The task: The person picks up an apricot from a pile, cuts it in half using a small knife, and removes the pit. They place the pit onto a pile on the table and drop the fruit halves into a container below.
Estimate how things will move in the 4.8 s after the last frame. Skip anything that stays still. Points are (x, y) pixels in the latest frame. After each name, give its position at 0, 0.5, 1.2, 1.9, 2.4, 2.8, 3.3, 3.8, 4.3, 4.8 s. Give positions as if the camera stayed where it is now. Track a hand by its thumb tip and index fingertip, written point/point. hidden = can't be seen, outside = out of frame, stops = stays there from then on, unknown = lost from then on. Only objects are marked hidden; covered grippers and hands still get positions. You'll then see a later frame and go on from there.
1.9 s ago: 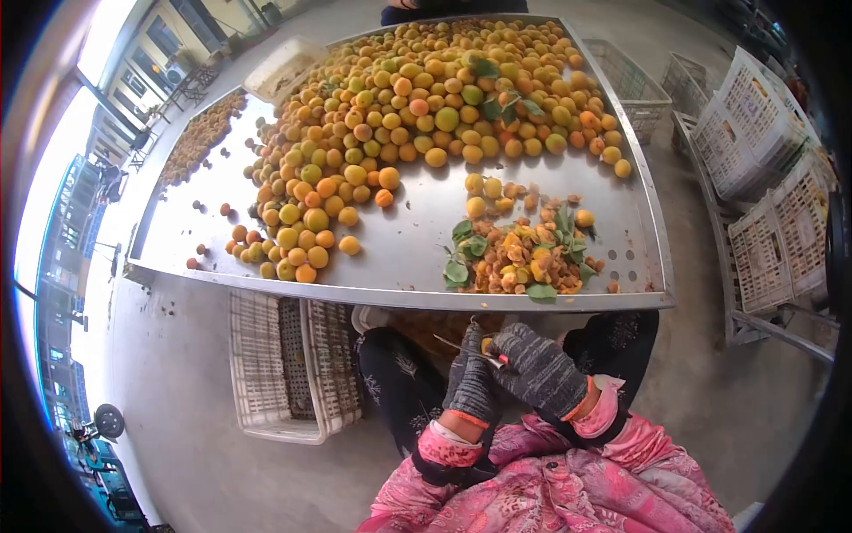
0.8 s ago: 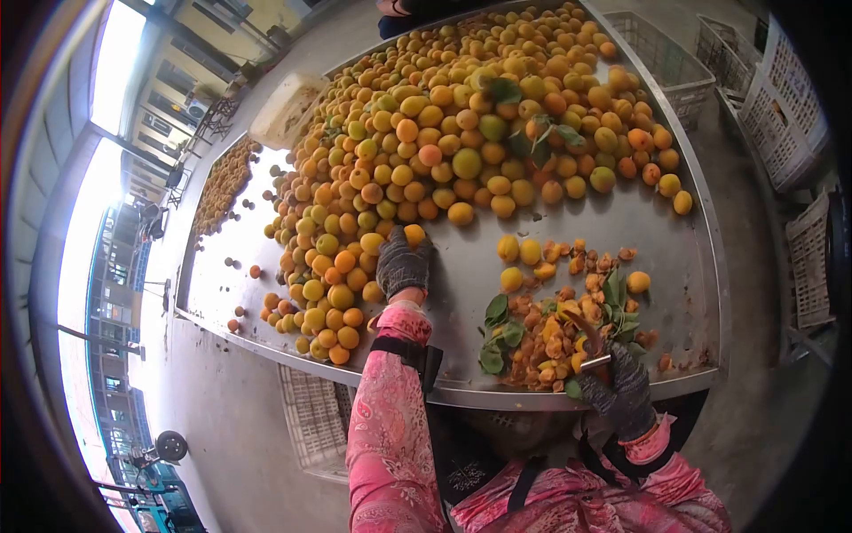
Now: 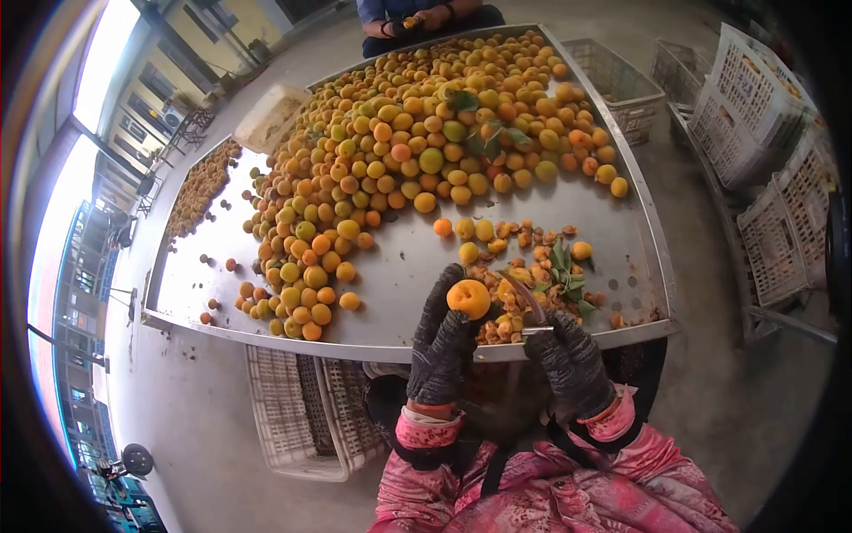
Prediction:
small curved knife: (535, 322) (518, 367) (516, 376) (509, 372) (515, 371) (521, 367) (525, 368) (516, 366) (511, 365) (540, 391)
orange apricot: (469, 298) (484, 349) (491, 356) (485, 356) (494, 359) (495, 354) (500, 352) (500, 356) (500, 361) (500, 389)
left hand: (459, 309)/(454, 271) (483, 369)/(474, 325) (489, 378)/(486, 336) (493, 369)/(494, 344) (492, 369)/(493, 346) (496, 370)/(489, 337) (514, 361)/(506, 342) (501, 359)/(502, 347) (514, 366)/(513, 357) (490, 388)/(505, 384)
right hand: (536, 350)/(536, 328) (523, 395)/(515, 378) (516, 405)/(521, 377) (516, 407)/(505, 387) (520, 407)/(511, 387) (527, 399)/(525, 372) (528, 399)/(528, 371) (519, 410)/(515, 379) (523, 408)/(515, 389) (523, 429)/(520, 374)

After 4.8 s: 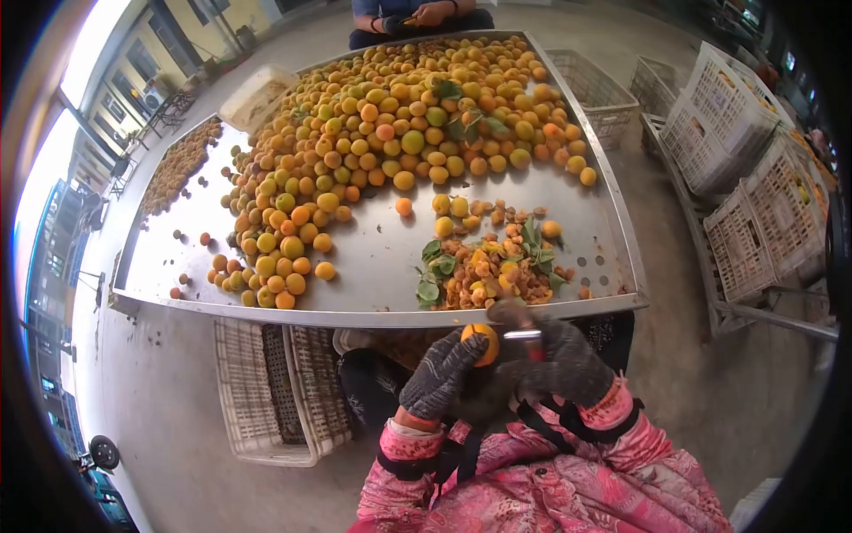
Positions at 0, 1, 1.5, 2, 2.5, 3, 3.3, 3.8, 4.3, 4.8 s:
small curved knife: (522, 334) (485, 336) (474, 356) (612, 295) (613, 320) (604, 295) (595, 301) (613, 287) (608, 306) (599, 316)
orange apricot: (479, 344) (445, 358) (455, 354) (482, 355) (504, 361) (505, 361) (507, 353) (511, 355) (505, 352) (502, 369)
left hand: (470, 341)/(483, 342) (424, 343)/(450, 340) (447, 355)/(455, 342) (449, 336)/(485, 327) (469, 338)/(508, 332) (520, 359)/(504, 336) (524, 357)/(512, 334) (498, 338)/(517, 332) (494, 342)/(504, 330) (488, 350)/(500, 341)
right hand: (508, 372)/(501, 320) (471, 369)/(465, 341) (467, 372)/(461, 337) (563, 310)/(563, 281) (558, 322)/(565, 298) (552, 314)/(552, 302) (532, 312)/(536, 301) (576, 285)/(574, 282) (558, 308)/(562, 292) (544, 326)/(548, 303)

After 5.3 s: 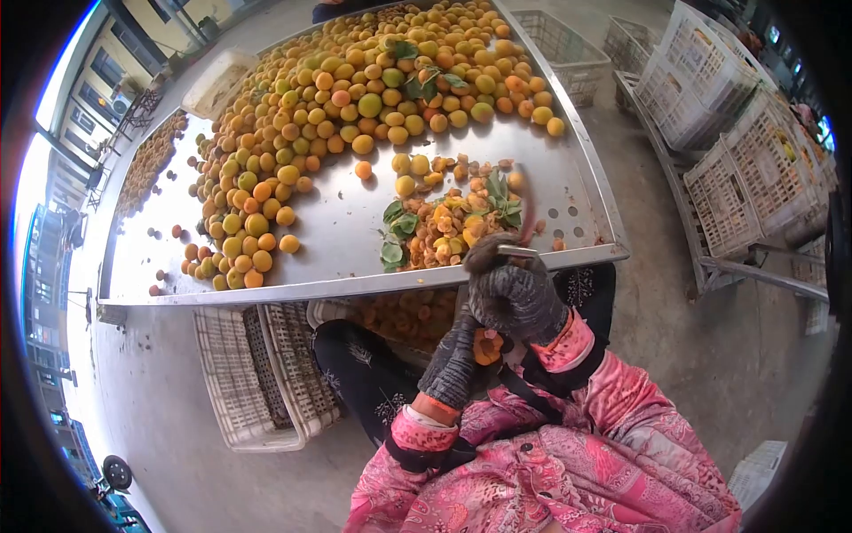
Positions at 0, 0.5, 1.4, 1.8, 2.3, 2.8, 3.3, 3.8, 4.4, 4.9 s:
small curved knife: (522, 245) (548, 261) (522, 254) (524, 277) (512, 272) (459, 293) (451, 283) (493, 199) (505, 201) (498, 207)
orange apricot: (487, 345) (478, 337) (481, 334) (458, 322) (424, 312) (423, 305) (398, 310) hidden hidden hidden
left hand: (482, 317)/(495, 315) (474, 312)/(476, 303) (492, 321)/(486, 304) (447, 293)/(469, 294) (395, 292)/(426, 294) (418, 307)/(424, 291) (385, 312)/(391, 293) (361, 313)/(357, 309) (398, 175)/(411, 150) (408, 147)/(409, 144)
right hand: (481, 285)/(467, 267) (511, 281)/(500, 266) (472, 292)/(475, 275) (457, 303)/(452, 295) (466, 305)/(463, 303) (439, 320)/(438, 308) (431, 309)/(429, 305) (484, 212)/(495, 194) (498, 221)/(498, 214) (493, 243)/(491, 225)

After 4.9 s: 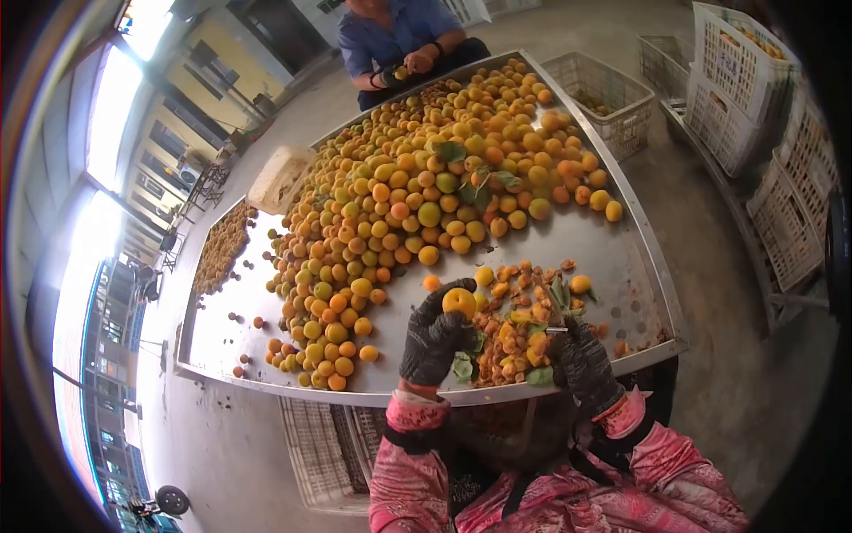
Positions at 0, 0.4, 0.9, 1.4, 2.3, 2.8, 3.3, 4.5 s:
small curved knife: (558, 324) (496, 404) (494, 397) (496, 406) (498, 412) (494, 420) (511, 417) (493, 437)
yellow apricot: (459, 304) (463, 386) (462, 414) (459, 424) (468, 414) (474, 419) (491, 415) (437, 434)
left hand: (459, 311)/(464, 288) (478, 404)/(462, 358) (485, 429)/(467, 392) (470, 437)/(479, 399) (482, 429)/(473, 390) (486, 423)/(488, 400) (504, 435)/(502, 407) (426, 424)/(450, 415)
right hand: (552, 360)/(551, 342) (502, 440)/(493, 419) (496, 441)/(490, 418) (500, 455)/(491, 426) (519, 451)/(506, 433) (520, 463)/(495, 449) (507, 451)/(508, 411) (464, 458)/(475, 432)

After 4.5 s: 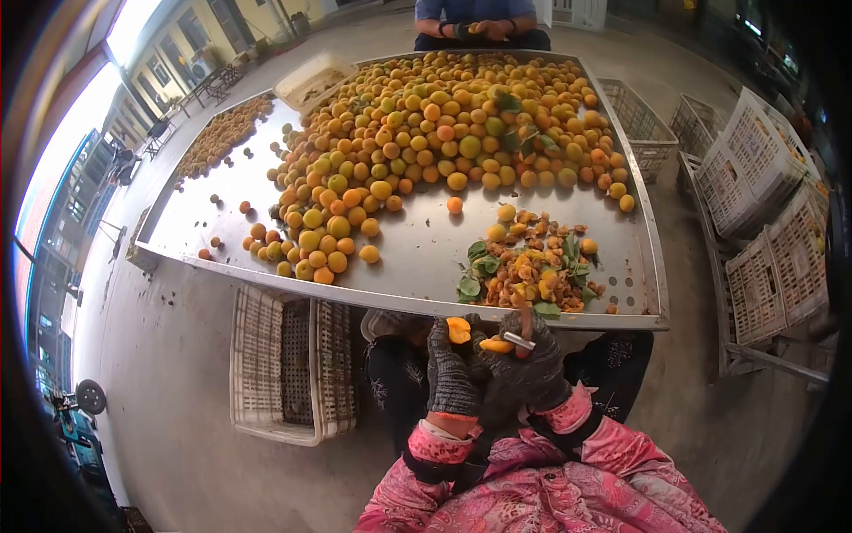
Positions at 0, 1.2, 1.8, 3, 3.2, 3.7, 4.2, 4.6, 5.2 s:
small curved knife: (522, 337) (557, 331) (660, 306) (553, 399) (631, 306) (558, 340) (575, 284) (589, 278) (580, 291)
yellow apricot: (459, 329) (470, 343) (535, 367) (528, 361) (527, 360) (494, 354) (455, 361) hidden hidden
small reddish-orange apricot: (454, 205) (454, 205) (454, 205) (454, 205) (454, 205) (454, 205) (454, 205) (454, 205) (486, 190)
left hand: (442, 321)/(466, 319) (464, 338)/(471, 313) (535, 350)/(548, 347) (548, 363)/(556, 346) (517, 336)/(538, 342) (471, 328)/(502, 335) (447, 355)/(456, 349) (429, 294)/(434, 291) (473, 188)/(457, 173)
right hand: (484, 360)/(504, 329) (525, 350)/(527, 320) (636, 311)/(634, 289) (563, 366)/(564, 357) (605, 307)/(606, 302) (531, 355)/(529, 341) (560, 296)/(570, 282) (573, 291)/(573, 280) (571, 311)/(581, 288)

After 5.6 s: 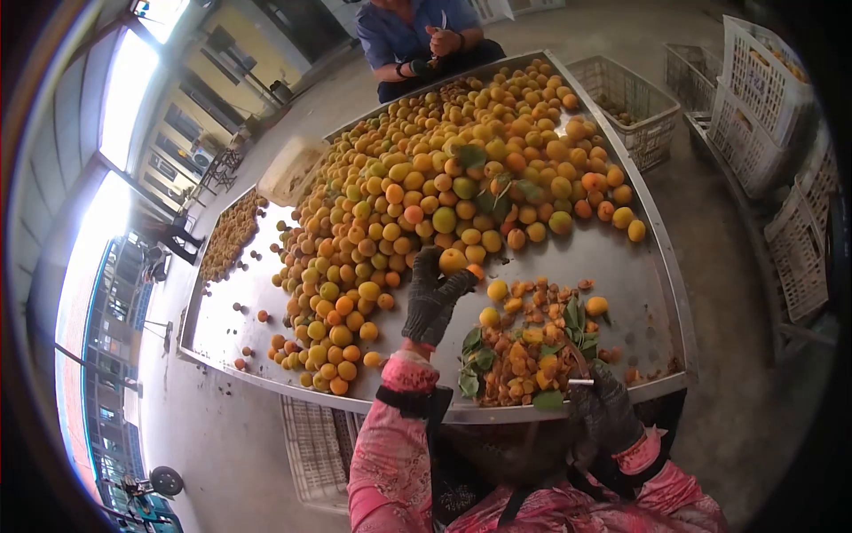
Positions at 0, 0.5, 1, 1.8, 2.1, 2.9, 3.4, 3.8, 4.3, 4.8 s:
small curved knife: (582, 377) (542, 414) (509, 434) (510, 447) (518, 442) (525, 436) (517, 437) (526, 435) (521, 429) (518, 433)
yellow-orange apricot: (453, 261) (465, 387) (473, 425) (488, 433) (486, 442) (512, 428) (507, 428) (507, 435) (498, 429) (504, 434)
small reddish-orange apricot: (475, 273) (495, 277) stops
left hand: (463, 276)/(445, 251) (446, 401)/(452, 359) (474, 444)/(471, 407) (479, 443)/(496, 420) (478, 453)/(486, 423) (508, 448)/(507, 425) (509, 450)/(492, 420) (509, 456)/(508, 430) (510, 436)/(510, 426) (518, 444)/(517, 431)
right hand: (575, 400)/(577, 379) (546, 442)/(535, 428) (511, 462)/(501, 448) (511, 475)/(509, 453) (524, 485)/(516, 461) (532, 472)/(524, 451) (521, 470)/(524, 441) (542, 475)/(523, 457) (533, 472)/(515, 451) (535, 493)/(518, 454)

